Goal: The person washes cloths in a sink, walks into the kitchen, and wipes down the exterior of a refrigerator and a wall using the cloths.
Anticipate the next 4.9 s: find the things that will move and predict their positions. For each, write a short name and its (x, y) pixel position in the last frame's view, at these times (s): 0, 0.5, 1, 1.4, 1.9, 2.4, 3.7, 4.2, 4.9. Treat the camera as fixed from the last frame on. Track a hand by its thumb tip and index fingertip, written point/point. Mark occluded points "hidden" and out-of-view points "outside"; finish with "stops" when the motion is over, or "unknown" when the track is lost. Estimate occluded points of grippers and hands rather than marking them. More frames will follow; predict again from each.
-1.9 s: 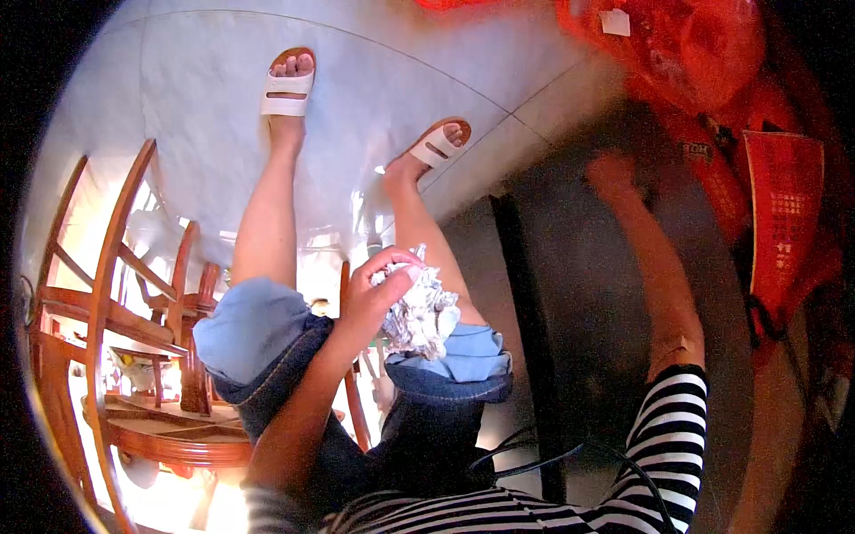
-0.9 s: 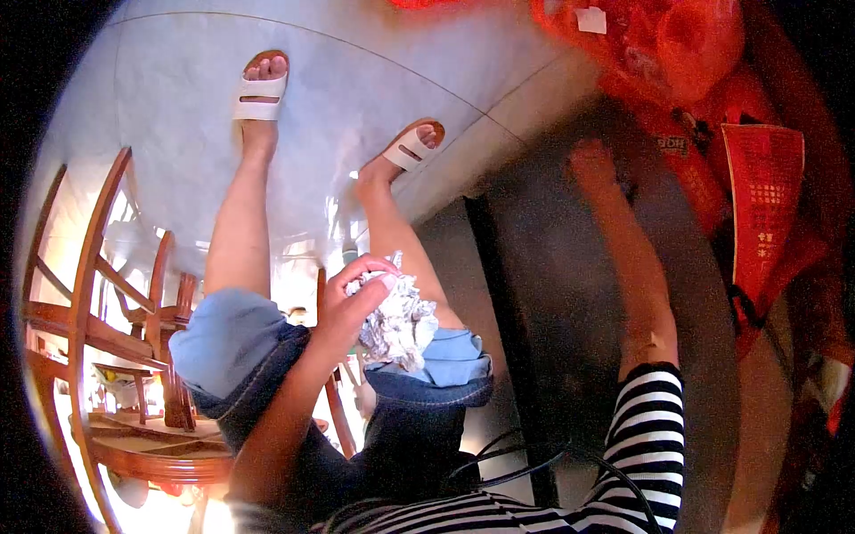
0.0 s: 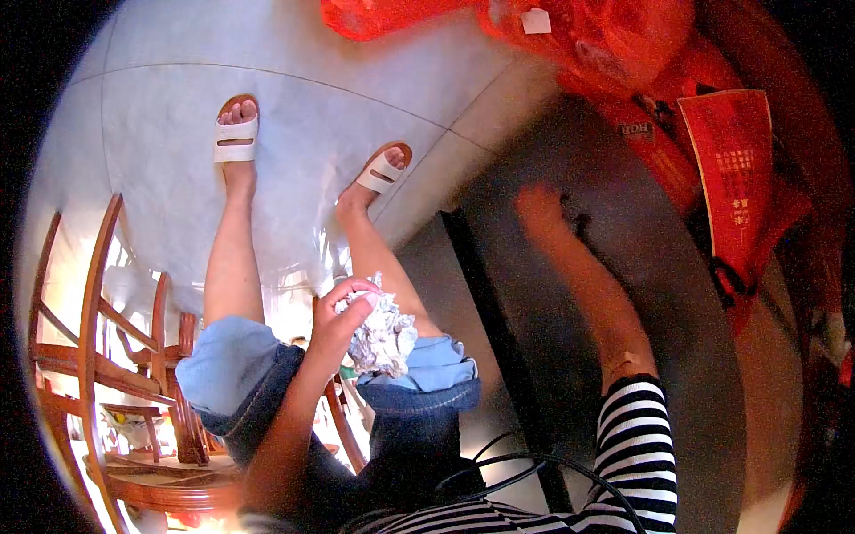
white crumpled cloth: (382, 334) (380, 329) (378, 328) (391, 309) (373, 332) (401, 277) (580, 111) (477, 194) (482, 286)
gray-blue scouring cloth: (574, 218) (678, 285) (570, 277) (569, 248) (348, 267) (372, 311) (386, 296) (387, 298) (379, 302)
left hand: (370, 299)/(375, 297) (367, 293)/(372, 294) (361, 294)/(367, 292) (360, 285)/(374, 274) (379, 302)/(366, 262) (365, 324)/(371, 278) (384, 311)/(386, 273) (383, 313)/(383, 275) (374, 313)/(380, 279)
right hand: (527, 196)/(532, 189) (670, 279)/(686, 265) (540, 234)/(547, 225) (575, 234)/(578, 217) (375, 274)/(370, 255) (393, 288)/(398, 255) (581, 110)/(588, 101) (485, 190)/(490, 186) (495, 279)/(500, 266)

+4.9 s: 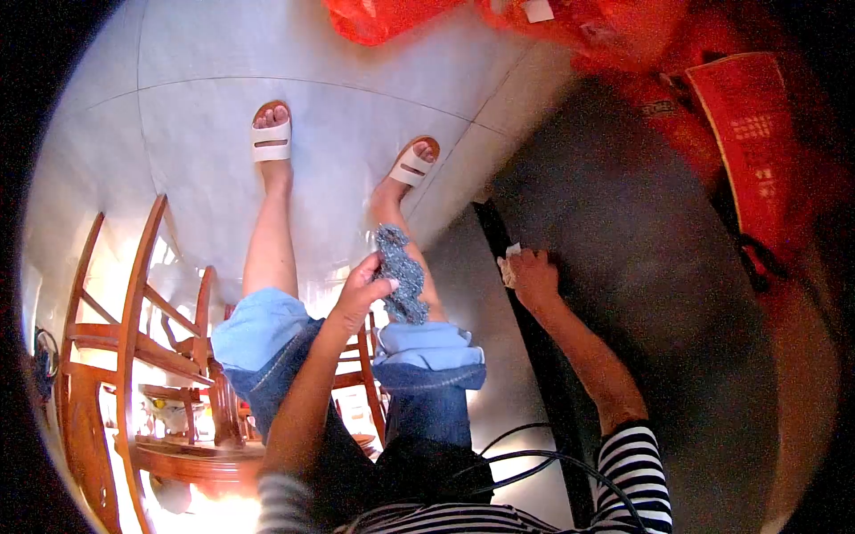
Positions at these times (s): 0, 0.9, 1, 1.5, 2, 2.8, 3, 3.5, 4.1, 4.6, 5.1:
white crumpled cloth: (508, 267) (663, 313) (715, 291) (584, 290) (558, 149) (463, 247) (470, 253) (450, 202) (441, 210) (405, 224) (400, 222)
gray-blue scouring cloth: (399, 274) (400, 284) (399, 282) (397, 284) (390, 285) (518, 178) (572, 162) (591, 150) (597, 159) (621, 338) (637, 320)
left hand: (394, 283)/(401, 254) (392, 290)/(400, 260) (392, 289)/(400, 258) (392, 293)/(399, 261) (388, 296)/(391, 265) (537, 173)/(511, 163) (585, 169)/(562, 153) (592, 154)/(587, 148) (594, 159)/(587, 157) (605, 323)/(610, 320) (626, 312)/(630, 309)
right hand: (520, 259)/(525, 247) (658, 337)/(673, 317) (696, 314)/(716, 296) (592, 303)/(602, 284) (560, 153)/(570, 148) (472, 240)/(480, 232) (470, 242)/(484, 233) (472, 237)/(469, 224) (445, 234)/(458, 217) (405, 243)/(424, 220) (400, 247)/(420, 220)

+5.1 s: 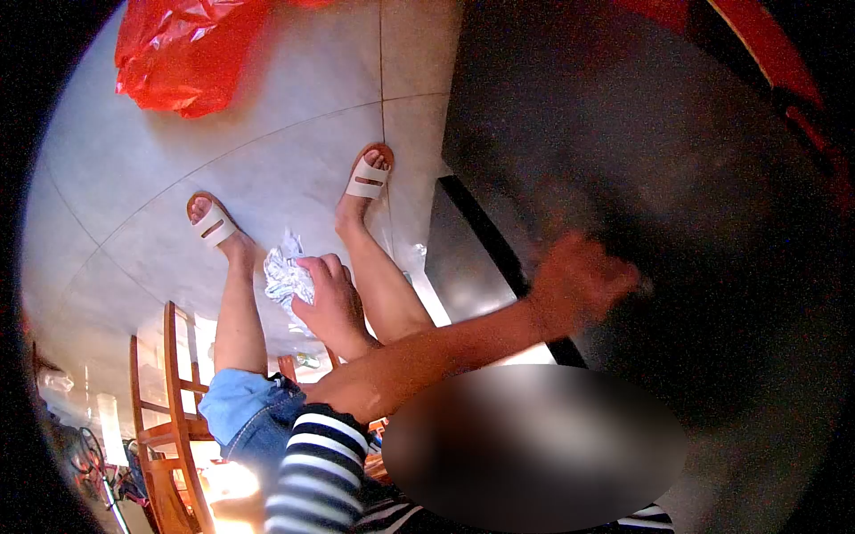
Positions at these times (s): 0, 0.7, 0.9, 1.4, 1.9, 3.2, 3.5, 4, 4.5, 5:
white crumpled cloth: (287, 275) (322, 262) (359, 257) (664, 104) (527, 183) (448, 142) (485, 225) (801, 437) (579, 352) outside
gray-blue scouring cloth: (639, 284) (651, 316) (450, 332) (327, 341) (322, 327) (327, 314) (314, 375) (291, 512) outside outside
left hand: (615, 276)/(622, 268) (633, 308)/(622, 298) (442, 307)/(436, 289) (323, 319)/(323, 313) (316, 299)/(320, 296) (323, 286)/(328, 281) (309, 345)/(312, 338) (274, 513)/(273, 488) outside/(266, 522) outside
right hand: (301, 297)/(306, 263) (328, 280)/(337, 246) (378, 276)/(380, 247) (653, 153)/(671, 112) (549, 182)/(553, 154) (436, 156)/(437, 143) (472, 232)/(480, 218) (778, 454)/(799, 433) (576, 363)/(584, 349) outside

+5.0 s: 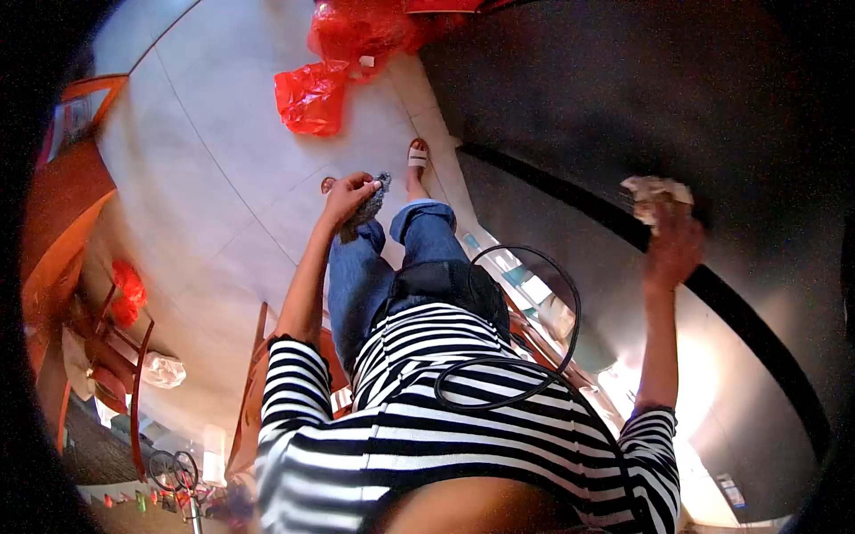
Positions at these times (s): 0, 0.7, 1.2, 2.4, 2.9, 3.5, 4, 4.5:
white crumpled cloth: (655, 198) (543, 149) (710, 5) (487, 303) (661, 330) (580, 236) (732, 352) (673, 283)
gray-blue scouring cloth: (367, 206) (315, 276) (358, 234) (318, 243) (294, 267) (323, 306) (335, 283) (328, 278)
left hand: (375, 185)/(370, 189) (319, 250)/(313, 253) (364, 210)/(356, 212) (334, 218)/(330, 223) (310, 242)/(306, 244) (331, 279)/(328, 281) (351, 258)/(347, 259) (340, 254)/(338, 255)
right hand: (663, 222)/(664, 202) (535, 149)/(533, 138) (694, 30)/(705, 15) (494, 301)/(500, 292) (636, 337)/(653, 336) (567, 236)/(570, 222) (718, 354)/(731, 359) (660, 290)/(676, 289)

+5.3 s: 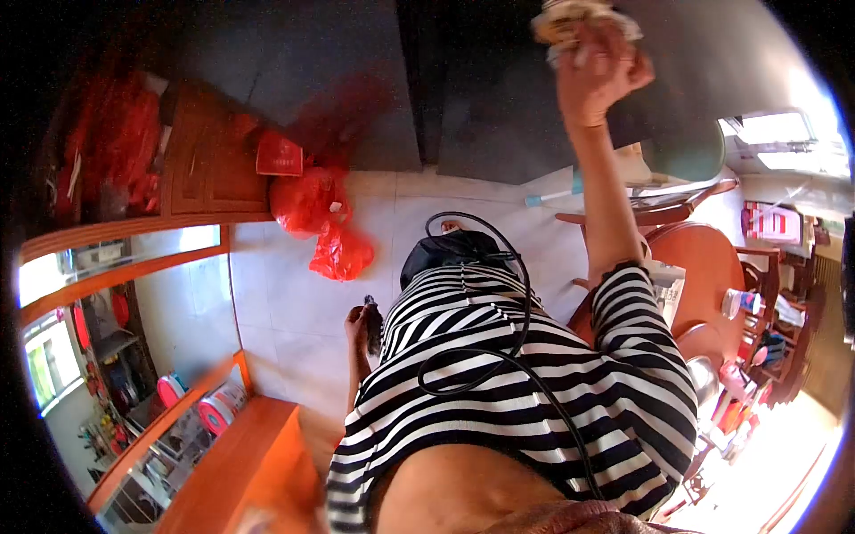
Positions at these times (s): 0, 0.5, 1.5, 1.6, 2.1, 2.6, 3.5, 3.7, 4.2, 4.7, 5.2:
white crumpled cloth: (581, 27) (581, 113) (639, 26) (629, 2) (497, 136) (514, 227) (319, 245) (284, 268) (253, 287) (245, 296) (168, 303)
gray-blue scouring cloth: (373, 326) (372, 316) (379, 300) (379, 310) (364, 326) (374, 355) (402, 388) (370, 398) (331, 414) (252, 425) (182, 383)
left hand: (367, 305)/(370, 308) (363, 295)/(367, 299) (372, 283)/(375, 287) (371, 291)/(375, 297) (354, 306)/(358, 309) (359, 340)/(364, 341) (384, 391)/(393, 392) (356, 400)/(364, 400) (320, 414)/(326, 416) (242, 422)/(247, 423) (175, 380)/(180, 380)
right hand: (565, 46)/(575, 29) (583, 123)/(588, 112) (635, 44)/(660, 23) (630, 26)/(650, 2) (499, 149)/(493, 138) (502, 211)/(502, 200) (314, 248)/(308, 236) (273, 274)/(271, 258) (245, 293)/(244, 282) (237, 299)/(239, 288) (166, 301)/(163, 295)

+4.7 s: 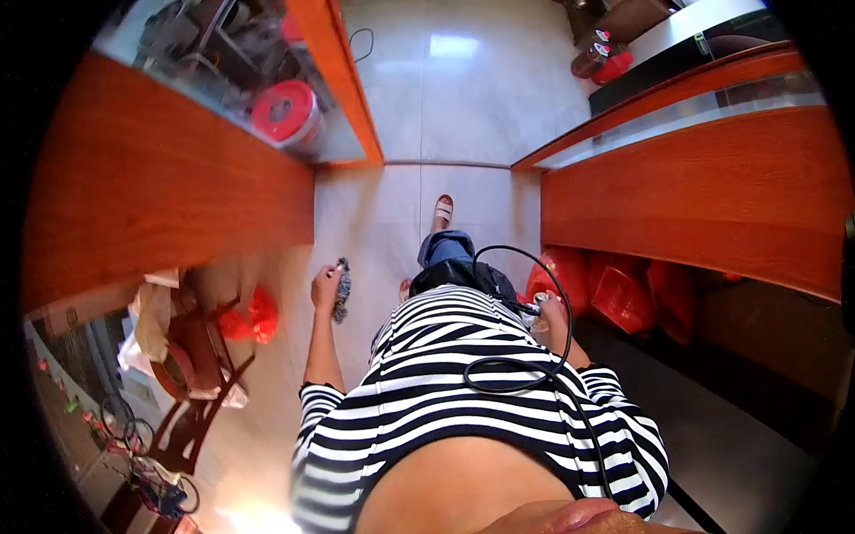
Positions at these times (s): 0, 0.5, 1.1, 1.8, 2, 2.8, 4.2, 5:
white crumpled cloth: (541, 312) (544, 149) (555, 87) (623, 43) (674, 20) (724, 14) (736, 99) (762, 32)
gray-blue scouring cloth: (341, 290) (406, 135) (419, 46) (467, 6) outside outside outside outside
left hand: (341, 269)/(336, 272) (410, 114)/(406, 121) (424, 30)/(420, 37) outside/(466, 0) outside outside outside outside
right hand: (538, 297)/(545, 294) (550, 150)/(555, 141) (568, 88)/(567, 87) (631, 45)/(636, 46) (681, 26)/(681, 21) (723, 17)/(723, 14) (740, 99)/(744, 110) unknown

